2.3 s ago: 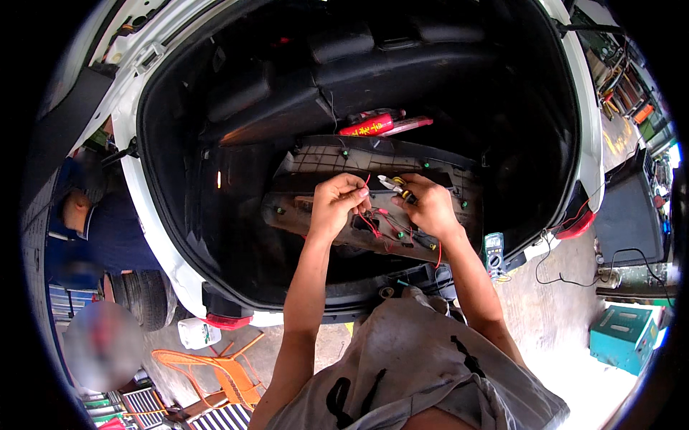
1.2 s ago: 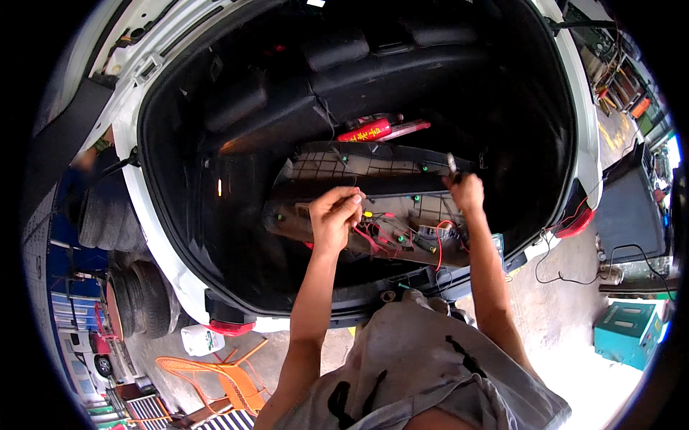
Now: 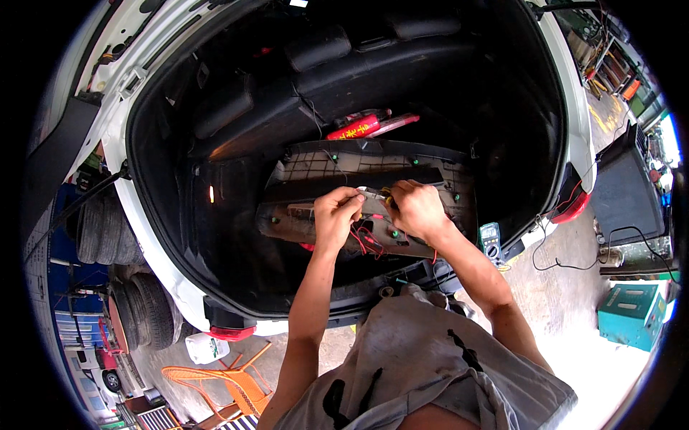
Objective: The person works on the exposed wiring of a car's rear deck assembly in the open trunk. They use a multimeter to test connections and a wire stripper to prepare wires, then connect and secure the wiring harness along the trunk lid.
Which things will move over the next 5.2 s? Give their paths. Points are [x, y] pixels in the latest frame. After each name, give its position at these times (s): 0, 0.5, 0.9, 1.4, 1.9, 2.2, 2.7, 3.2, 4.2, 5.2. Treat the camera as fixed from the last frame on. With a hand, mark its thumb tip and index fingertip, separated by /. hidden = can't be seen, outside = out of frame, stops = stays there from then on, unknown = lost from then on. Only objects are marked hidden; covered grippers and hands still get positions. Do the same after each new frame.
yellow-and-black wire stripper: [380, 195] [433, 168] [377, 202] [380, 202] [443, 159] [385, 210] [380, 209] [441, 172] [381, 217] [391, 231]
red-and-black wiring harness with yellow and red plugs: [365, 225] [356, 226] [359, 223] [363, 228] [358, 231] [361, 234] [364, 232] [362, 233] [378, 244] [370, 242]
left hand: [361, 196]/[363, 200] [344, 203]/[346, 198] [353, 203]/[354, 200] [360, 204]/[361, 205] [349, 216]/[352, 213] [355, 212]/[356, 211] [362, 210]/[363, 211] [352, 222]/[353, 220] [367, 217]/[365, 212] [362, 222]/[362, 222]
right hand: [391, 207]/[398, 199] [427, 177]/[438, 180] [387, 215]/[392, 204] [393, 215]/[397, 205] [438, 170]/[449, 174] [396, 222]/[401, 211] [394, 224]/[397, 214] [436, 184]/[447, 187] [395, 228]/[400, 218] [384, 243]/[390, 229]

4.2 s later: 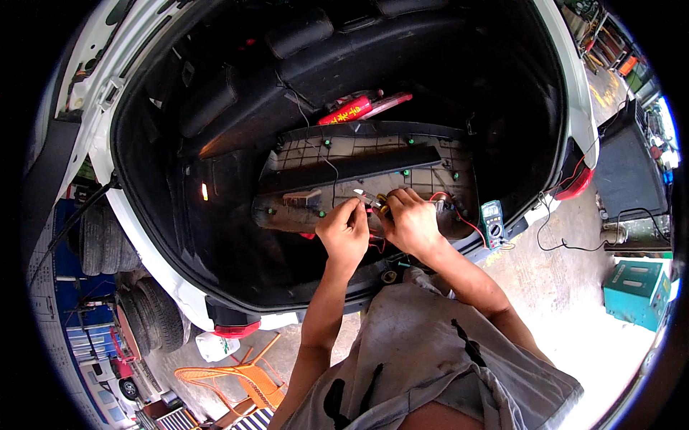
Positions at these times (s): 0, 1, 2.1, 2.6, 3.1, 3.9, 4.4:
yellow-and-black wire stripper: [377, 202] [387, 216] [381, 211] [447, 161] [418, 210] [421, 223] [421, 223]
red-and-black wiring harness with yellow and red plugs: [374, 231] [366, 229] [374, 235] [373, 242] [371, 236] [361, 208] [360, 190]
left hand: [361, 203]/[358, 198] [355, 209]/[356, 209] [361, 213]/[360, 212] [358, 227]/[355, 225] [348, 223]/[351, 223] [322, 237]/[327, 233] [316, 268]/[322, 266]
right hand: [392, 213]/[396, 202] [380, 230]/[386, 215] [388, 225]/[395, 216] [440, 181]/[443, 185] [409, 214]/[416, 209] [401, 172]/[402, 169] [353, 162]/[353, 157]

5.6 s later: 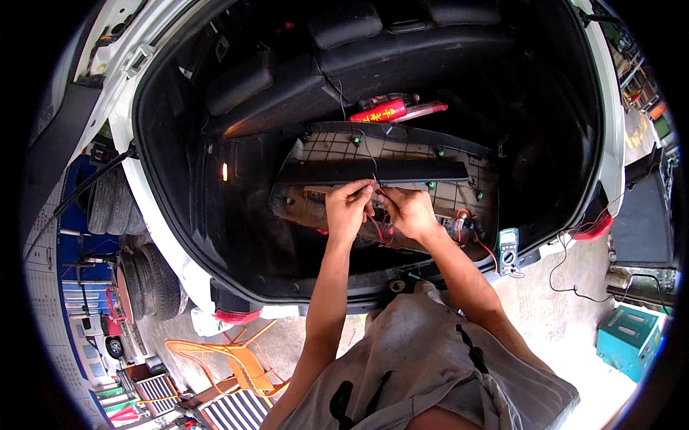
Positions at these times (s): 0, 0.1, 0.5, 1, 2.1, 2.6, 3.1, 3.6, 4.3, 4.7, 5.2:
red-and-black wiring harness with yellow and red plugs: [381, 218] [381, 218] [381, 220] [383, 221] [391, 215] [394, 222] [393, 224] [405, 226] [404, 227] [404, 228] [407, 232]
left hand: [371, 186]/[374, 183] [372, 185]/[375, 183] [376, 187]/[378, 184] [378, 188]/[380, 186] [383, 195]/[386, 194] [388, 204]/[390, 203] [391, 207]/[391, 206] [399, 212]/[399, 209] [397, 214]/[399, 213] [396, 219]/[398, 216] [395, 224]/[398, 222]
right hand: [383, 199]/[386, 197] [383, 200]/[386, 197] [384, 199]/[386, 197] [384, 200]/[386, 198] [392, 198]/[393, 192] [407, 200]/[394, 193] [410, 215]/[399, 203] [412, 211]/[413, 208] [420, 222]/[411, 210] [421, 221]/[420, 209] [411, 224]/[413, 219]

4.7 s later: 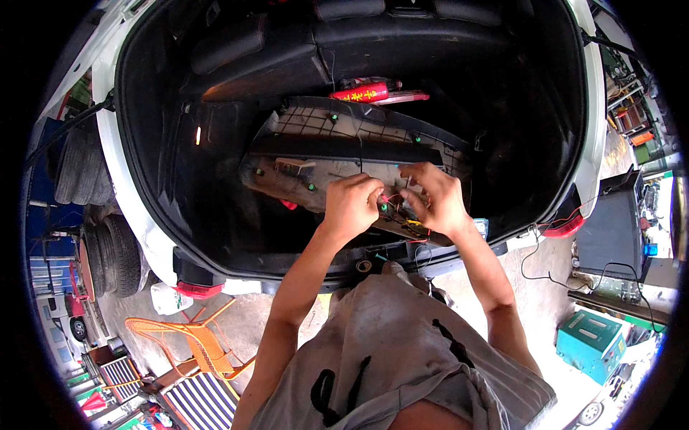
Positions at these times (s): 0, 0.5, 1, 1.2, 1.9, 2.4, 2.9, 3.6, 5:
red-and-black wiring harness with yellow and red plugs: [385, 200] [387, 204] [392, 214] [389, 220] [399, 227] [412, 195] [426, 148] [419, 186] [423, 99]
left hand: [378, 190]/[380, 187] [375, 195]/[379, 193] [381, 199]/[384, 199] [380, 200]/[381, 200] [397, 199]/[396, 198] [430, 145]/[428, 143] [445, 100]/[442, 92] [423, 152]/[424, 144] [374, 29]/[375, 29]
right hand: [403, 194]/[404, 181] [393, 196]/[394, 192] [396, 198]/[396, 205] [402, 210]/[401, 188] [418, 205]/[412, 196] [442, 148]/[442, 138] [459, 75]/[456, 86] [432, 140]/[442, 146] [510, 192]/[499, 194]

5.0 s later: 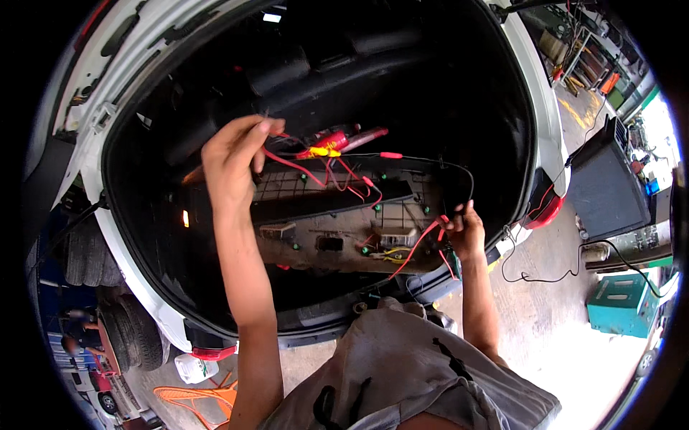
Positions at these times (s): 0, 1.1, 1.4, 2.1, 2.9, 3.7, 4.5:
red-and-black wiring harness with yellow and red plugs: [342, 156] [399, 72] [385, 33] [389, 28] [383, 47] [362, 40] [372, 32]
left hand: [264, 124]/[269, 120] outside outside outside outside outside outside
right hand: [470, 204]/[458, 209] [452, 267]/[447, 271] [453, 247]/[445, 249] [450, 254]/[445, 251] [466, 207]/[442, 194] [448, 216]/[437, 210] [438, 220]/[429, 216]

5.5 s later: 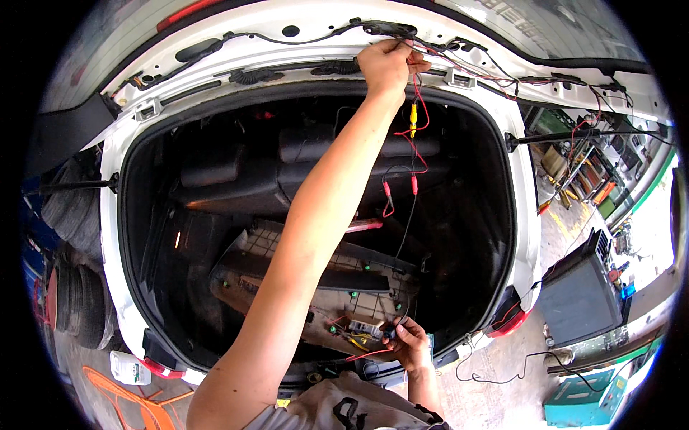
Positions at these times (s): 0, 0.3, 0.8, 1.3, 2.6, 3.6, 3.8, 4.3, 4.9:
red-and-black wiring harness with yellow and red plugs: [413, 150] [404, 151] [404, 159] [399, 154] [396, 149] [379, 132] [379, 139] [400, 150] [390, 133]
left hand: [411, 40]/[417, 47] [409, 47]/[413, 53] [404, 48]/[409, 54] [406, 48]/[410, 54] [408, 50]/[410, 51] [401, 54]/[403, 54] [402, 50]/[404, 48] [415, 56]/[420, 48] [390, 44]/[396, 45]
right hand: [401, 326]/[396, 322] [394, 329]/[390, 325] [374, 324]/[374, 325] [394, 271]/[396, 265] [414, 58]/[411, 54] [410, 64]/[411, 62] [406, 61]/[412, 60] [419, 48]/[426, 41] [410, 43]/[418, 43]

